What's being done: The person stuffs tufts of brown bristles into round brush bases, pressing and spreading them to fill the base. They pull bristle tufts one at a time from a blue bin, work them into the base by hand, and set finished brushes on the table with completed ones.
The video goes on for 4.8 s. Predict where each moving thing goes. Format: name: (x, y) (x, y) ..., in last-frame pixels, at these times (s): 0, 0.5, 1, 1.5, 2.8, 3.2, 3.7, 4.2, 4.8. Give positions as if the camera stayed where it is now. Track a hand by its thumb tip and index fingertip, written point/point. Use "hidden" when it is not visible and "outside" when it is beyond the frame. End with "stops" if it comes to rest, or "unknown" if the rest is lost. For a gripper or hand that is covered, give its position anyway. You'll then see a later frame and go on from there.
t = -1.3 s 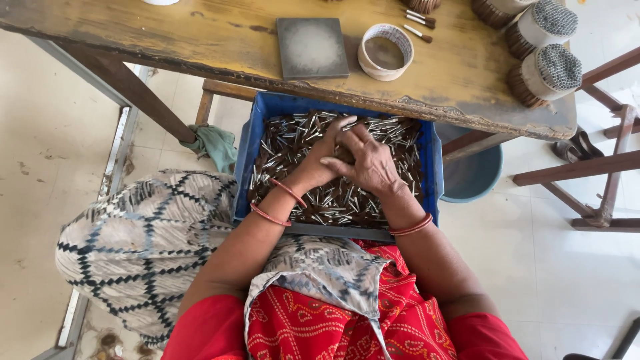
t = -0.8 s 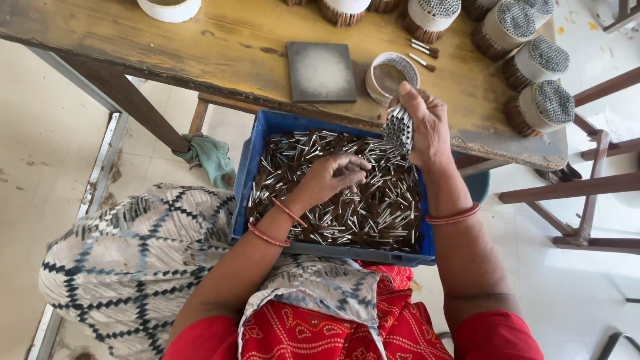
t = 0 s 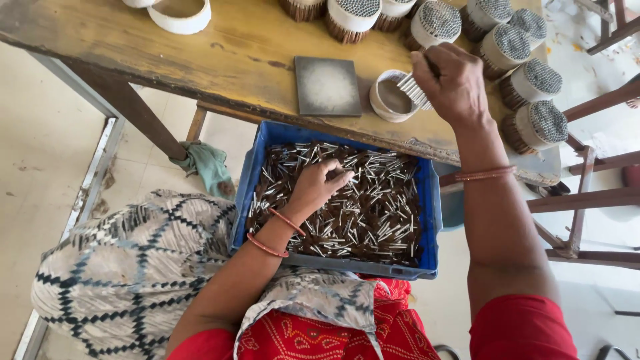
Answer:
bundle of brown bristle tufts with metal ferrules: (420, 85) (399, 86) stops
small bunch of brown bristle tufts with metal ferrules: hidden hidden hidden hidden (340, 174) (341, 177) (335, 180) (329, 169) (324, 164)
left hand: (350, 172)/(340, 176) (359, 239)/(363, 218) (322, 163)/(305, 140) (334, 240)/(339, 185) (345, 193)/(340, 181) (339, 167)/(343, 167) (345, 193)/(338, 172) (339, 178)/(332, 166) (333, 166)/(336, 164)
right hand: (420, 52)/(433, 73) (371, 94)/(396, 41) (356, 165)/(358, 158) (365, 160)/(368, 154) (344, 188)/(349, 161) (357, 170)/(356, 163) (341, 187)/(338, 171) (340, 182)/(341, 168) (336, 185)/(336, 176)

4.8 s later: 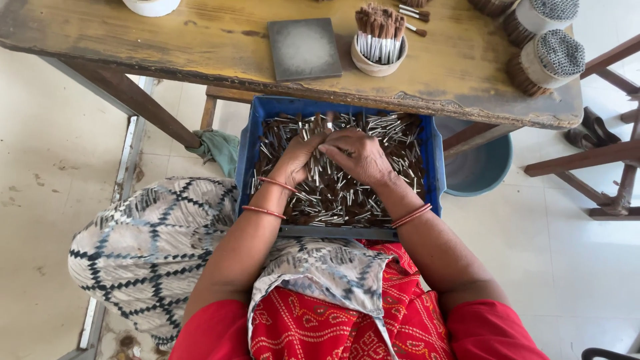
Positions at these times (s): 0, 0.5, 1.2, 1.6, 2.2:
small bunch of brown bristle tufts with metal ferrules: (317, 130) (325, 142) (315, 132) (327, 144) (309, 133)
left hand: (328, 132)/(332, 131) (340, 157)/(332, 142) (325, 129)/(328, 127) (339, 154)/(334, 137) (313, 120)/(310, 117)
right hand: (329, 148)/(328, 140) (332, 148)/(326, 136) (324, 151)/(324, 138) (334, 142)/(327, 135) (326, 163)/(306, 148)

